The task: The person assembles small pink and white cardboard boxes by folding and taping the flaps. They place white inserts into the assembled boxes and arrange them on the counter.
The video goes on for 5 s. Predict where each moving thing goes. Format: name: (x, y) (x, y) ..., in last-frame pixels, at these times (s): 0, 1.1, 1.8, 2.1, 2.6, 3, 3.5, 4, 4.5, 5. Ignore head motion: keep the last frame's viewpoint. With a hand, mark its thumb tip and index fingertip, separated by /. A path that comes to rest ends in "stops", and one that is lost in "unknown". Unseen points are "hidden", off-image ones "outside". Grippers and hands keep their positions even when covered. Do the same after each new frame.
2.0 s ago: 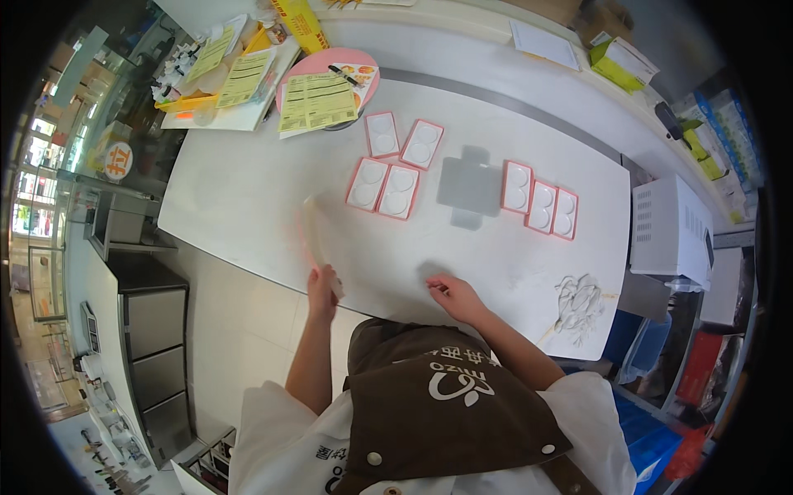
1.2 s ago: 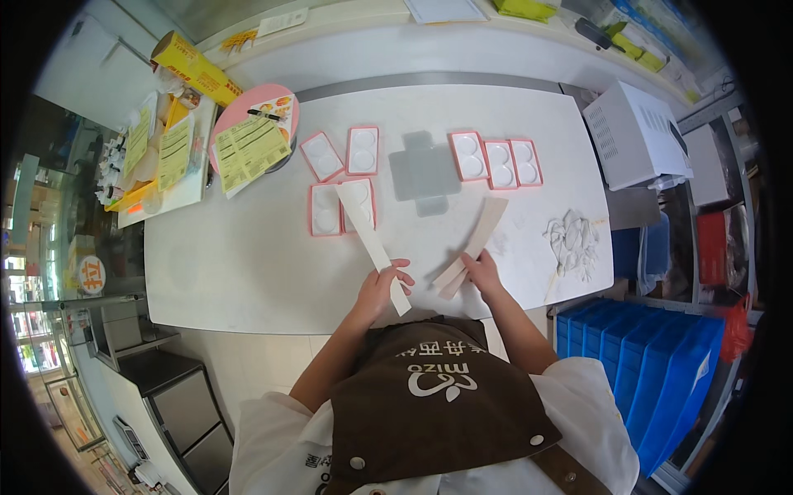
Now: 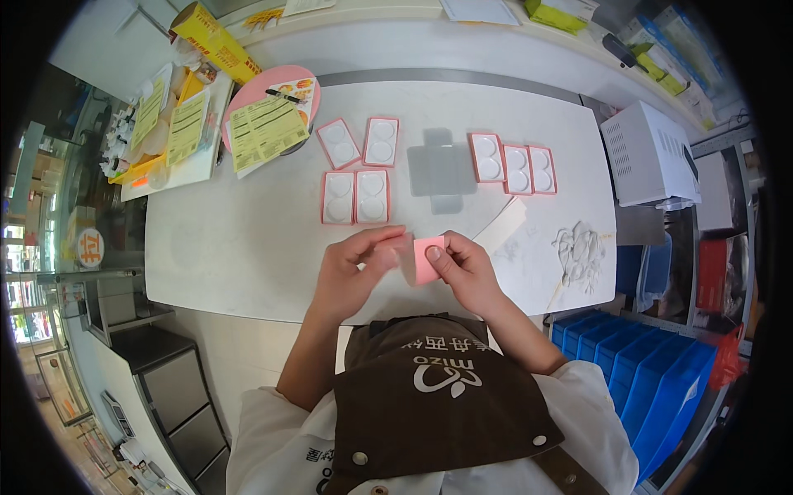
pink and white paper sleeve strip: (419, 257) (418, 258) (416, 259) (417, 262) (414, 248) (409, 247) (411, 253) (422, 245) (413, 236) (416, 237)
left hand: (390, 246)/(393, 244) (401, 267)/(409, 240) (399, 268)/(409, 250) (404, 269)/(408, 258) (401, 258)/(405, 232) (393, 248)/(397, 223) (391, 248)/(399, 225) (412, 258)/(410, 219) (407, 251)/(402, 216) (411, 253)/(418, 230)
right hand: (430, 249)/(432, 266) (443, 247)/(447, 276) (438, 249)/(437, 274) (438, 251)/(437, 273) (432, 256)/(430, 267) (424, 265)/(424, 268) (426, 270)/(418, 276) (423, 273)/(414, 266) (422, 259)/(419, 254) (421, 262)/(417, 255)

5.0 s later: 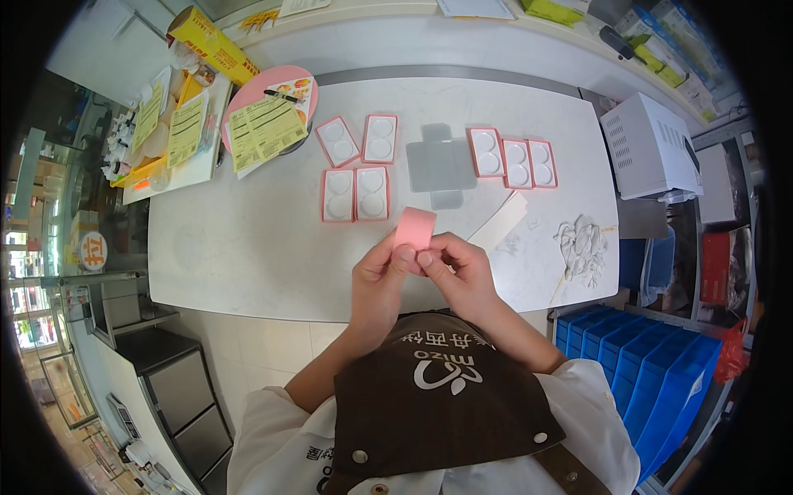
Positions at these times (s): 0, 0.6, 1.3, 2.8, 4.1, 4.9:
pink and white paper sleeve strip: (414, 231) (410, 268) (400, 249) (419, 252) (487, 254) (670, 162)
left hand: (409, 248)/(415, 225) (410, 267)/(416, 245) (397, 253)/(393, 207) (411, 249)/(416, 230) (467, 265)/(465, 236) (572, 246)/(560, 217)
right hand: (420, 257)/(415, 250) (421, 271)/(416, 263) (420, 279)/(415, 268) (426, 257)/(424, 241) (493, 261)/(496, 256) (667, 173)/(668, 176)

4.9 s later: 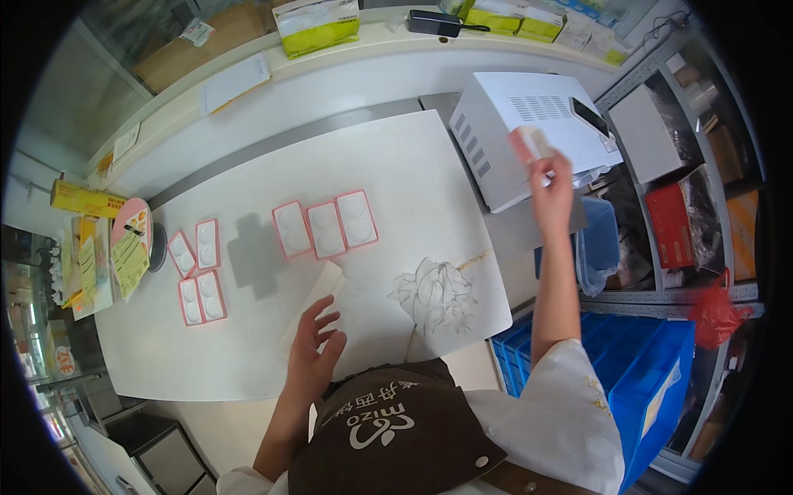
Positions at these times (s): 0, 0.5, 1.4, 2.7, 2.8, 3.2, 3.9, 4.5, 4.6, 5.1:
pink and white paper sleeve strip: hidden hidden (317, 300) (215, 381) (213, 384) (234, 390) (235, 373) (245, 375) (246, 375) (238, 365)
left hand: (340, 334)/(327, 301) (323, 332)/(303, 314) (322, 342)/(312, 332) (194, 382)/(196, 365) (199, 390)/(192, 373) (227, 394)/(213, 381) (221, 380)/(222, 359) (221, 373)/(226, 352) (220, 372)/(226, 354) (218, 370)/(216, 338)
right hand: (531, 165)/(534, 167) (517, 179)/(525, 157) (357, 324)/(350, 303) (227, 385)/(242, 390) (224, 385)/(242, 395) (245, 386)/(263, 398) (247, 387)/(261, 389) (255, 381)/(258, 383) (254, 382)/(258, 383) (253, 383)/(266, 380)

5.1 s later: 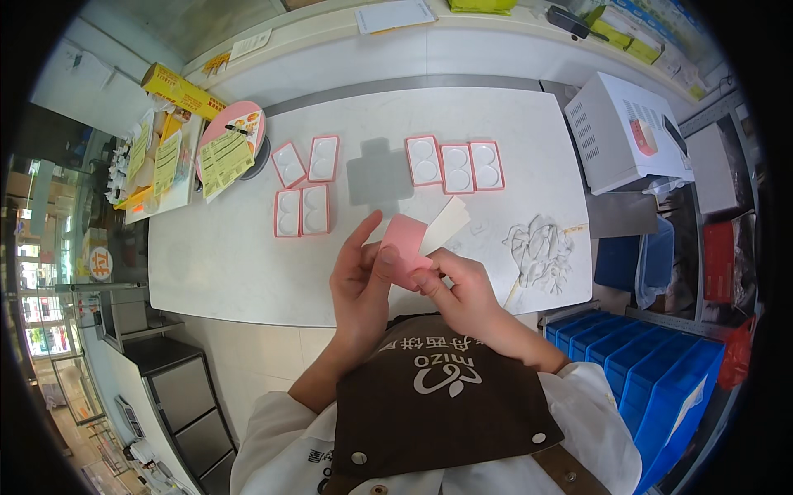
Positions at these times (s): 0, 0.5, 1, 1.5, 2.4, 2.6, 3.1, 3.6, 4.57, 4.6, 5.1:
pink and white paper sleeve strip: (404, 251) (418, 251) (411, 247) (410, 251) (411, 243) (415, 242) (414, 250) (425, 244) (423, 251) (420, 249) (410, 241)
left hand: (389, 248)/(384, 218) (400, 254)/(394, 220) (392, 244)/(388, 213) (390, 248)/(391, 220) (390, 239)/(398, 229) (392, 242)/(399, 245) (392, 248)/(401, 250) (405, 252)/(401, 227) (399, 252)/(400, 237) (399, 253)/(399, 236) (402, 256)/(378, 214)
right hand: (414, 274)/(423, 277) (435, 253)/(437, 268) (425, 261)/(435, 270) (422, 263)/(430, 277) (418, 272)/(426, 269) (421, 268)/(426, 269) (418, 274)/(420, 275) (411, 281)/(419, 274) (418, 271)/(413, 268) (419, 269)/(413, 266) (426, 270)/(421, 263)

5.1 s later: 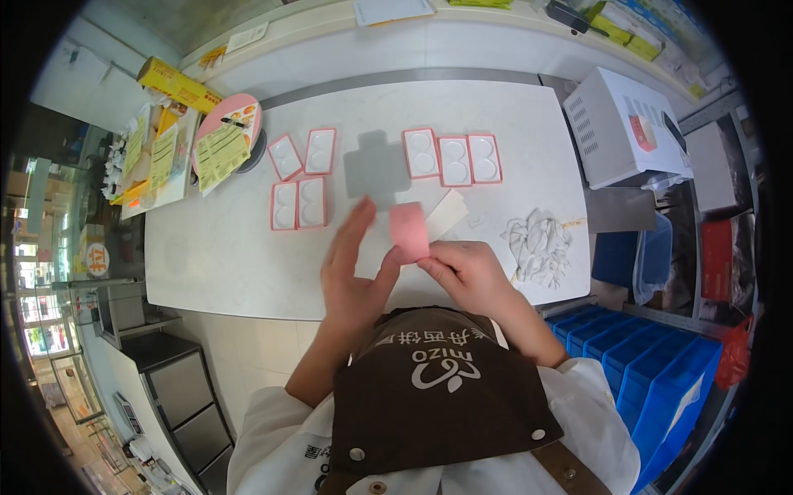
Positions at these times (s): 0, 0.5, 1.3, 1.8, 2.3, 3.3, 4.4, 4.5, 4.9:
pink and white paper sleeve strip: (409, 233) (411, 267) (419, 240) (425, 238) (407, 246) (440, 255) (653, 133) stops
pink and white paper sleeve strip: hidden hidden hidden hidden hidden hidden (418, 238) (419, 232) (439, 215)
left hand: (400, 248)/(376, 204) (405, 256)/(410, 239) (420, 265)/(419, 223) (412, 248)/(416, 236) (401, 246)/(401, 211) (429, 257)/(440, 221) (396, 271)/(384, 262) (393, 269)/(384, 261) (410, 258)/(410, 266)
right hand: (424, 262)/(419, 255) (416, 264)/(416, 258) (426, 266)/(423, 257) (422, 262)/(419, 248) (423, 267)/(426, 261) (443, 282)/(438, 283) (669, 139)/(672, 136) (670, 143)/(676, 137) (493, 244)/(486, 233)

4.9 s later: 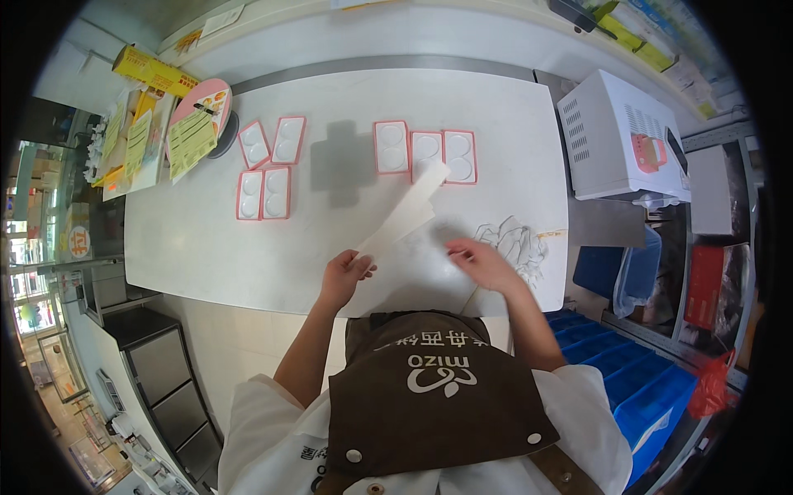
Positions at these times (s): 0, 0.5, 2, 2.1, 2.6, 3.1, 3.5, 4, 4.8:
pink and white paper sleeve strip: (403, 215) (362, 250) (310, 271) (310, 266) (310, 262) (308, 250) (316, 247) (314, 285) (305, 264)
left hand: (368, 258)/(369, 266) (315, 262)/(321, 267) (294, 277)/(292, 264) (294, 270)/(295, 258) (293, 265)/(295, 246) (285, 253)/(295, 220) (301, 262)/(284, 217) (304, 275)/(321, 264) (307, 284)/(315, 246)
right hand: (457, 252)/(452, 239) (373, 253)/(372, 232) (326, 280)/(341, 297) (328, 275)/(341, 293) (328, 267)/(340, 287) (314, 279)/(314, 265) (321, 279)/(324, 276) (324, 290)/(325, 280) (320, 285)/(326, 263)

